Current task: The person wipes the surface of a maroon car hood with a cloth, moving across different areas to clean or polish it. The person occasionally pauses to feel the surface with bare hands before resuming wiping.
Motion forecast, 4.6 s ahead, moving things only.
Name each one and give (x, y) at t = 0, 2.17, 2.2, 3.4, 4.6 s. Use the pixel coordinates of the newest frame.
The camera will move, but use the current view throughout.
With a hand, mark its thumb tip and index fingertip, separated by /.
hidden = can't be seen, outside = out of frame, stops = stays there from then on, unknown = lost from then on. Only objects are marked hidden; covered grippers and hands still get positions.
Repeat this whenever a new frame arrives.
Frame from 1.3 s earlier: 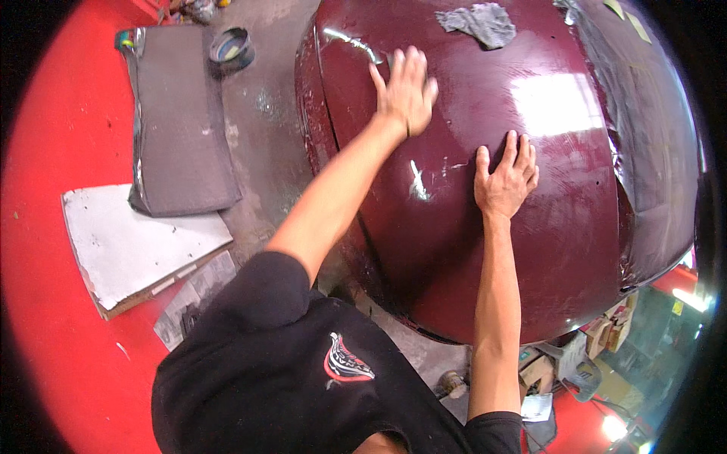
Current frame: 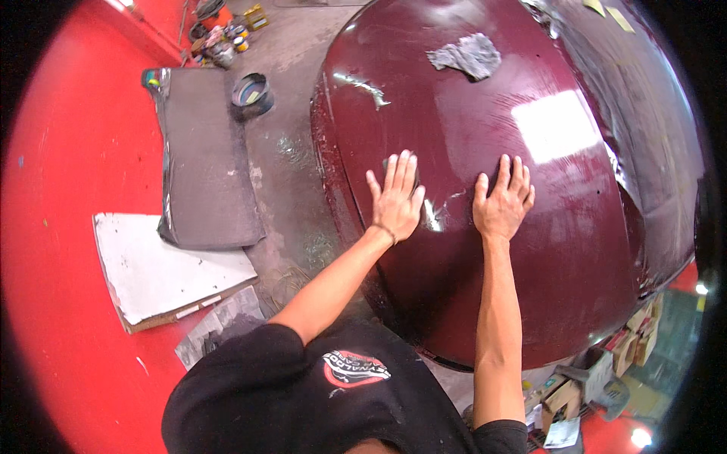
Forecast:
small dark sanding pad: (400, 174) hidden hidden (430, 198) (365, 138)
left hand: (420, 188)/(411, 155) (379, 151)/(366, 126) (391, 175)/(379, 145) (449, 218)/(441, 185) (389, 146)/(372, 122)

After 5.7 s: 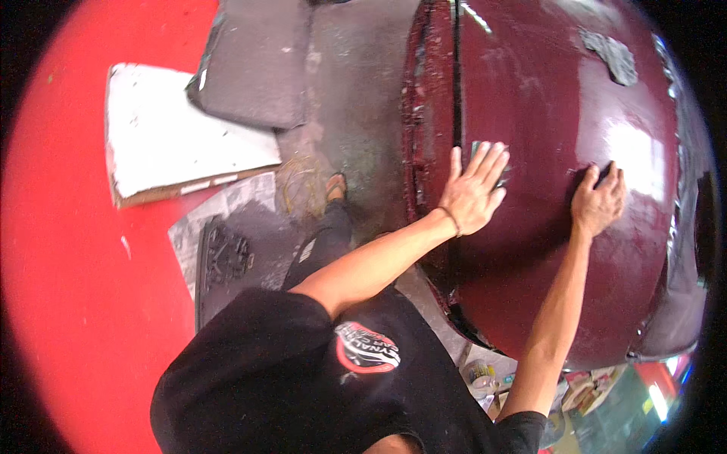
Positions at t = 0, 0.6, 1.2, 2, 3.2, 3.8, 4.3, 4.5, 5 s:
small dark sanding pad: (487, 160) (491, 99) (488, 46) (564, 153) (550, 54) (550, 56) (512, 80) (495, 29) (465, 20)
left hand: (502, 190)/(502, 153) (497, 126)/(494, 90) (502, 59)/(494, 33) (556, 182)/(576, 157) (576, 83)/(569, 53) (568, 81)/(564, 54) (524, 102)/(526, 70) (516, 45)/(507, 20) (487, 35)/(477, 11)
right hand: (595, 167)/(615, 163) (595, 177)/(617, 171) (586, 164)/(609, 158) (593, 171)/(611, 165) (595, 168)/(611, 162) (598, 175)/(612, 170) stops

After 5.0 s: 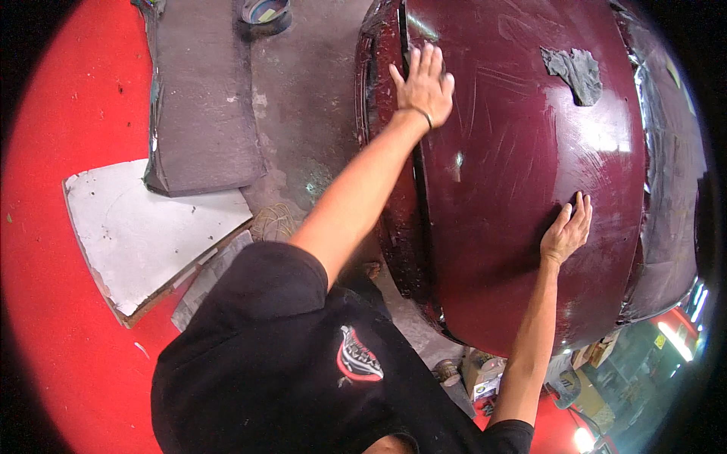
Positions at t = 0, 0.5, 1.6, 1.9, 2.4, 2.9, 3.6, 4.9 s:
gray cloth rag: (575, 74) (575, 74) (575, 74) (572, 89) (567, 88) (572, 96) (577, 120) (580, 96)
small dark sanding pad: (423, 61) (447, 65) (452, 188) (432, 184) hidden hidden hidden (476, 150)
left hand: (448, 76)/(435, 48) (456, 79)/(455, 53) (569, 139)/(592, 130) (562, 106)/(579, 108) (545, 110)/(575, 111) (546, 120)/(578, 121) (562, 151)/(582, 170) (566, 124)/(594, 129)
right hand: (569, 204)/(581, 192) (565, 209)/(578, 197) (462, 212)/(468, 209) (432, 184)/(441, 204) (479, 174)/(491, 208) (476, 144)/(493, 175) (504, 137)/(509, 173) (473, 120)/(484, 154)

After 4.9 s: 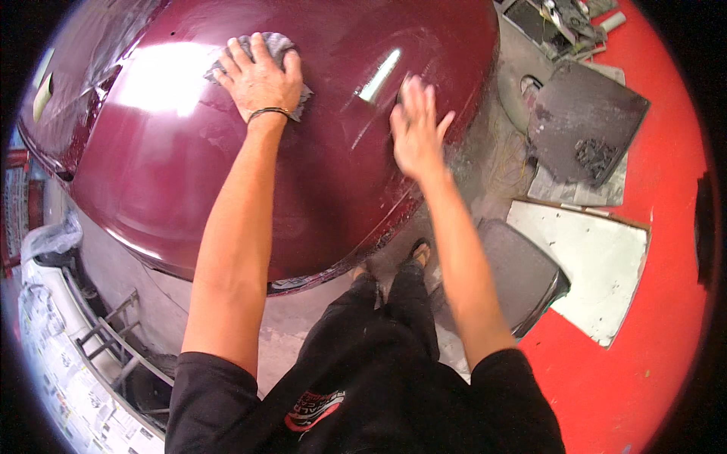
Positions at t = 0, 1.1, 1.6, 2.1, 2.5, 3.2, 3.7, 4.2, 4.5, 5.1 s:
small dark sanding pad: (413, 91) (378, 113) (375, 121) hidden hidden (389, 126) (370, 69) hidden hidden hidden
left hand: (289, 53)/(252, 33) (279, 63)/(243, 42) (277, 64)/(242, 42) (269, 68)/(234, 47) (275, 65)/(243, 43) (272, 74)/(239, 51) (278, 72)/(249, 50) (281, 71)/(252, 47) (309, 64)/(271, 42) (308, 62)/(270, 41)
right hand: (393, 113)/(405, 84) (353, 135)/(367, 100) (354, 150)/(358, 113) (399, 142)/(408, 112) (442, 76)/(452, 59) (371, 148)/(376, 111) (352, 97)/(353, 64) (348, 97)/(334, 65) (395, 20)/(407, 2) (393, 117)/(403, 88)

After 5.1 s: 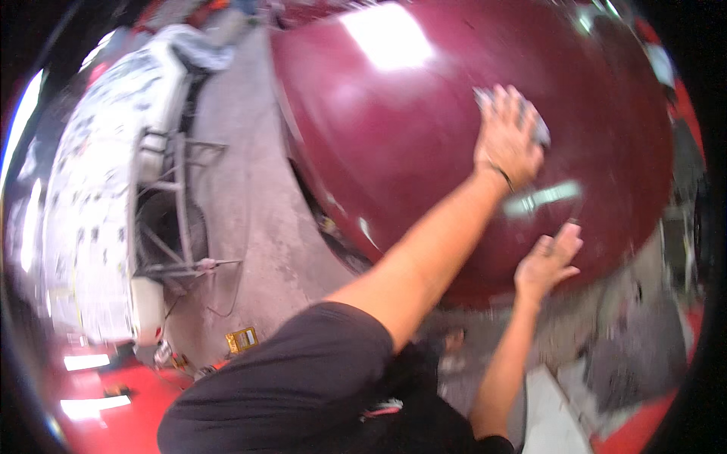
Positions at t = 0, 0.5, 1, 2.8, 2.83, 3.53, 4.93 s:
gray cloth rag: (525, 120) (523, 127) (524, 123) (510, 123) (512, 123) (506, 125) (521, 128)
small dark sanding pad: hidden (513, 244) (483, 266) (608, 247) (616, 246) hidden (613, 215)
left hand: (537, 146)/(527, 104) (532, 132)/(532, 99) (533, 129)/(533, 95) (512, 129)/(518, 97) (513, 129)/(519, 97) (511, 130)/(516, 98) (527, 139)/(529, 104)
right hand: (547, 237)/(571, 224) (494, 246)/(519, 229) (462, 263)/(492, 248) (595, 246)/(613, 238) (603, 244)/(618, 237) (568, 210)/(587, 195) (599, 214)/(615, 207)

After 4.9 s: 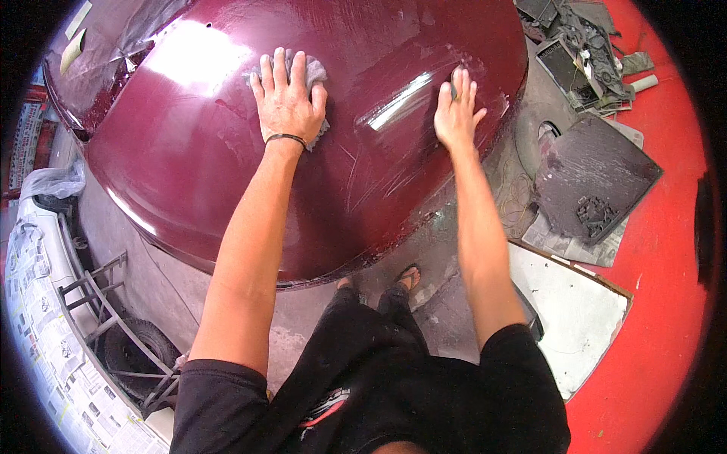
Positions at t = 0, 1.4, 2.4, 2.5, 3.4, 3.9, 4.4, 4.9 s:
gray cloth rag: (304, 79) (297, 75) (312, 56) (305, 60) (307, 60) (285, 51) (302, 49) (297, 59)
small dark sanding pad: (458, 86) (441, 119) (487, 99) hidden hidden hidden (436, 56) (434, 189)
left hand: (316, 85)/(299, 54) (309, 68)/(291, 40) (320, 59)/(306, 32) (316, 61)/(302, 35) (319, 67)/(302, 42) (300, 47)/(270, 38) (424, 96)/(400, 94) (439, 177)/(414, 192)
right hand: (441, 95)/(457, 78) (410, 133)/(432, 112) (466, 105)/(482, 91) (439, 131)/(456, 110) (407, 96)/(405, 65) (417, 102)/(405, 70) (448, 68)/(426, 61) (327, 89)/(291, 72)

